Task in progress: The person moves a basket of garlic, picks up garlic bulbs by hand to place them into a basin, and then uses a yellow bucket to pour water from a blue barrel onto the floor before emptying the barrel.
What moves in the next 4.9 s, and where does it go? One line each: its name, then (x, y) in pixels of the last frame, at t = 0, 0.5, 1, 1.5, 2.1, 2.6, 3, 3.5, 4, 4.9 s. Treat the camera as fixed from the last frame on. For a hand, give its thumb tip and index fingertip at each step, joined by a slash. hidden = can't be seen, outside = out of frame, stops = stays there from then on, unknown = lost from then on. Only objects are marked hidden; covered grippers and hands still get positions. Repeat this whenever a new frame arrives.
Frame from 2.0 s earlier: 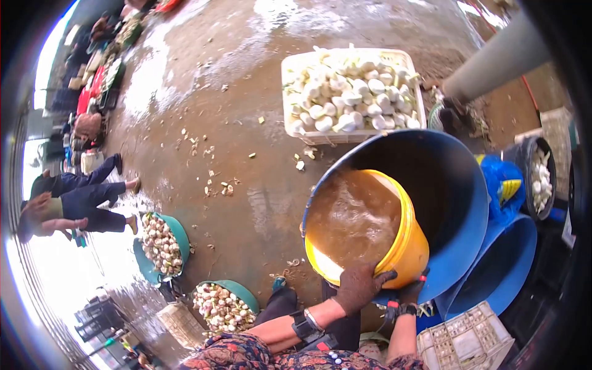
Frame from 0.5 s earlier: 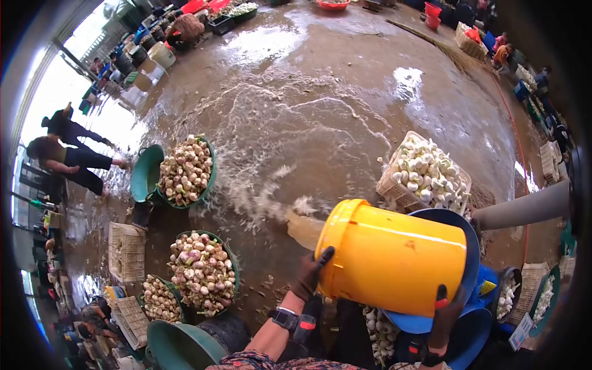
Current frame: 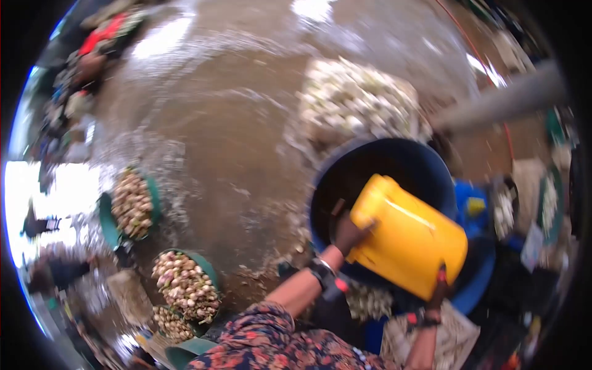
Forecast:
yellow plastic bucket: (407, 237) (396, 205) (384, 203) (361, 203) (330, 248) (233, 254) (305, 239) (397, 219) (392, 204) (356, 214)
left hand: (376, 221)/(363, 214) (378, 194)/(370, 192) (375, 194)/(367, 189) (391, 228)/(381, 224) (275, 253)/(277, 247) (196, 262)/(210, 261) (228, 261)/(242, 261) (366, 198)/(362, 202) (362, 191)/(358, 193) (391, 242)/(381, 244)
right hand: (443, 269)/(445, 263) (417, 221)/(424, 224) (398, 232)/(395, 237) (394, 254)/(383, 244) (421, 294)/(406, 273) (266, 292)/(300, 273) (418, 281)/(429, 259) (434, 236)/(437, 235) (416, 215)/(424, 222) (398, 254)/(386, 245)

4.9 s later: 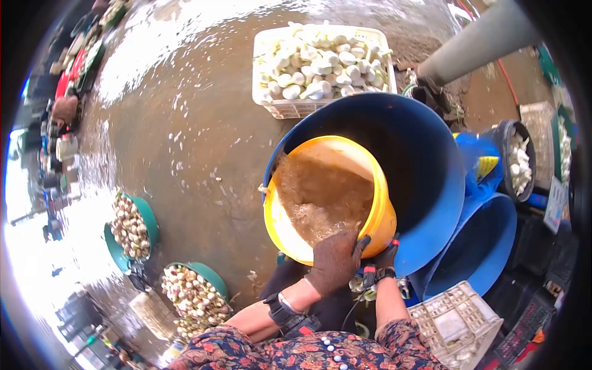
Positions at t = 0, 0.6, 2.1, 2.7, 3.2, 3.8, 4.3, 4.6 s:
yellow plastic bucket: (330, 200) (228, 271) (382, 182) (352, 176) (336, 190) (223, 271) (310, 252) (397, 198)
left hand: (366, 240)/(354, 244) (181, 288)/(196, 283) (334, 172)/(340, 179) (312, 171)/(313, 178) (340, 223)/(332, 228) (154, 263)/(170, 257) (176, 254)/(185, 241) (342, 173)/(345, 183)
right hand: (398, 235)/(382, 226) (362, 297)/(354, 278) (433, 188)/(435, 198) (396, 190)/(400, 194) (421, 220)/(410, 212) (249, 335)/(282, 332) (419, 301)/(429, 297) (440, 213)/(445, 217)

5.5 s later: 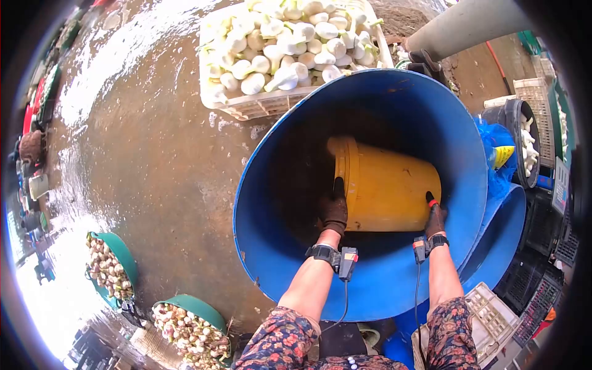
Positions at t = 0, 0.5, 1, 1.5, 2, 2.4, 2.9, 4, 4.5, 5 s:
yellow plastic bucket: (386, 186) (347, 196) outside outside outside (80, 285) (92, 117) (150, 121) stops
large blue plastic barrel: (361, 196) (361, 196) (361, 196) (361, 196) (361, 196) (361, 196) (361, 196) (361, 196) (376, 199) (366, 191)
left hand: (339, 181)/(336, 183) (330, 203)/(322, 212) outside (139, 353)/(154, 345) (113, 355)/(113, 346) (52, 288)/(61, 290) (88, 120)/(82, 128) (257, 232)/(282, 215) (262, 220)/(270, 199) (463, 169)/(481, 154)
right hand: (431, 196)/(431, 199) (407, 211)/(402, 209) outside/(442, 358) unknown

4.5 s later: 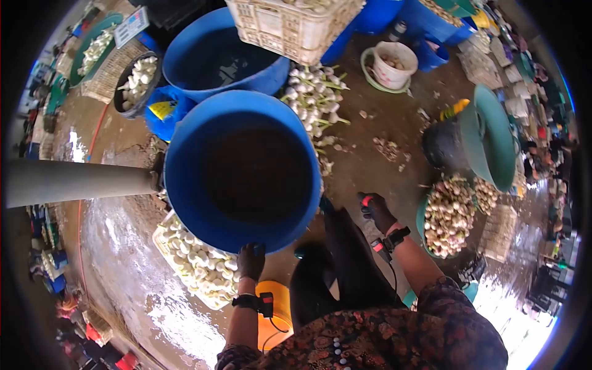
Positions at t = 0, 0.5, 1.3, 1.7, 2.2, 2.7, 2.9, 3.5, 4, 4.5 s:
large blue plastic barrel: (242, 172) (244, 168) (253, 174) (263, 180) (311, 207) (391, 236) (358, 224) (305, 211) (320, 210) (287, 203)
left hand: (263, 246)/(256, 245) (187, 158)/(172, 152) (183, 127)/(176, 126) (186, 136)/(180, 136) (284, 206)/(266, 187) (386, 262)/(381, 245) (303, 211)/(289, 195) (215, 188)/(209, 184) (235, 184)/(227, 180) (207, 206)/(209, 196)
right hand: (361, 194)/(362, 200) (311, 199)/(320, 200) (316, 200)/(318, 206) (333, 209)/(335, 216) (371, 220)/(373, 224) (428, 275)/(422, 264) (419, 266)/(419, 258) (301, 258)/(307, 240) (368, 266)/(368, 254) (223, 208)/(233, 191)

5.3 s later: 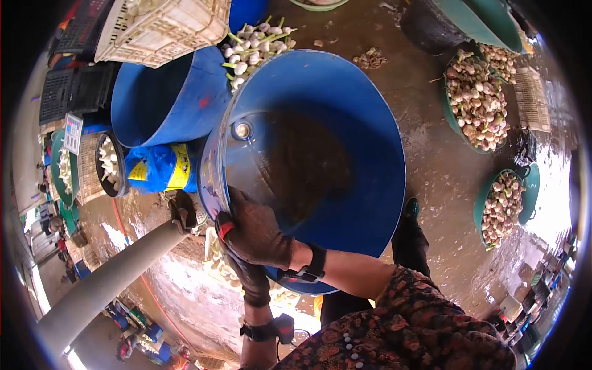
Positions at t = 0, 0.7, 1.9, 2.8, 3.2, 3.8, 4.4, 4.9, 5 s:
large blue plastic barrel: (302, 171) (266, 171) (257, 180) (399, 169) (467, 174) (478, 174) (498, 166) (470, 148) (456, 147)
left hand: (238, 246)/(224, 228) (187, 231)/(183, 218) (189, 238)/(189, 232) (336, 283)/(327, 271) (437, 189)/(410, 163) (463, 198)/(454, 166) (508, 167)/(500, 165) (494, 168)/(484, 171) (477, 173)/(466, 177)
right hand: (222, 216)/(222, 188) (350, 173)/(368, 153) (350, 202)/(350, 186) (385, 269)/(388, 243) (466, 208)/(471, 192) (494, 187)/(487, 186) (498, 195)/(492, 195) (500, 200)/(493, 199) (497, 201)/(490, 201)

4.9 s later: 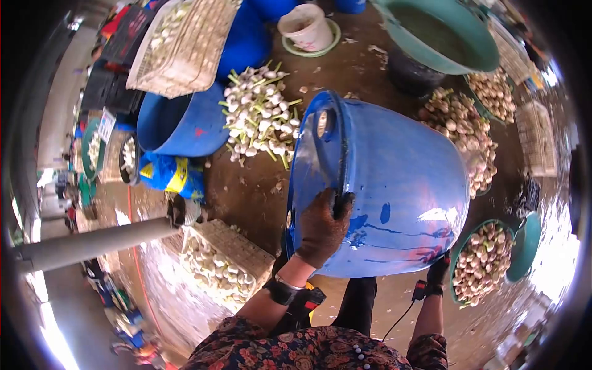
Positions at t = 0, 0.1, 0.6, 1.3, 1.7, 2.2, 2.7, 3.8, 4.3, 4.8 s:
large blue plastic barrel: (377, 185) (361, 183) (300, 206) (190, 209) (219, 198) (228, 201) (214, 197) (208, 199) (216, 198) (219, 196)
left hand: (348, 198)/(338, 201) (324, 201)/(314, 204) (235, 237)/(237, 241) (186, 254)/(170, 239) (167, 240)/(161, 230) (186, 246)/(182, 238) (175, 225)/(173, 219) (199, 251)/(203, 254) (214, 261)/(219, 264) (204, 256)/(205, 263)
right hand: (448, 249)/(439, 248) (442, 250)/(434, 249) (406, 245)/(405, 236) (190, 237)/(194, 230) (307, 208)/(319, 202) (317, 181)/(319, 174) (272, 211)/(278, 202) (256, 197)/(266, 189) (259, 168)/(262, 163) (255, 197)/(272, 175)

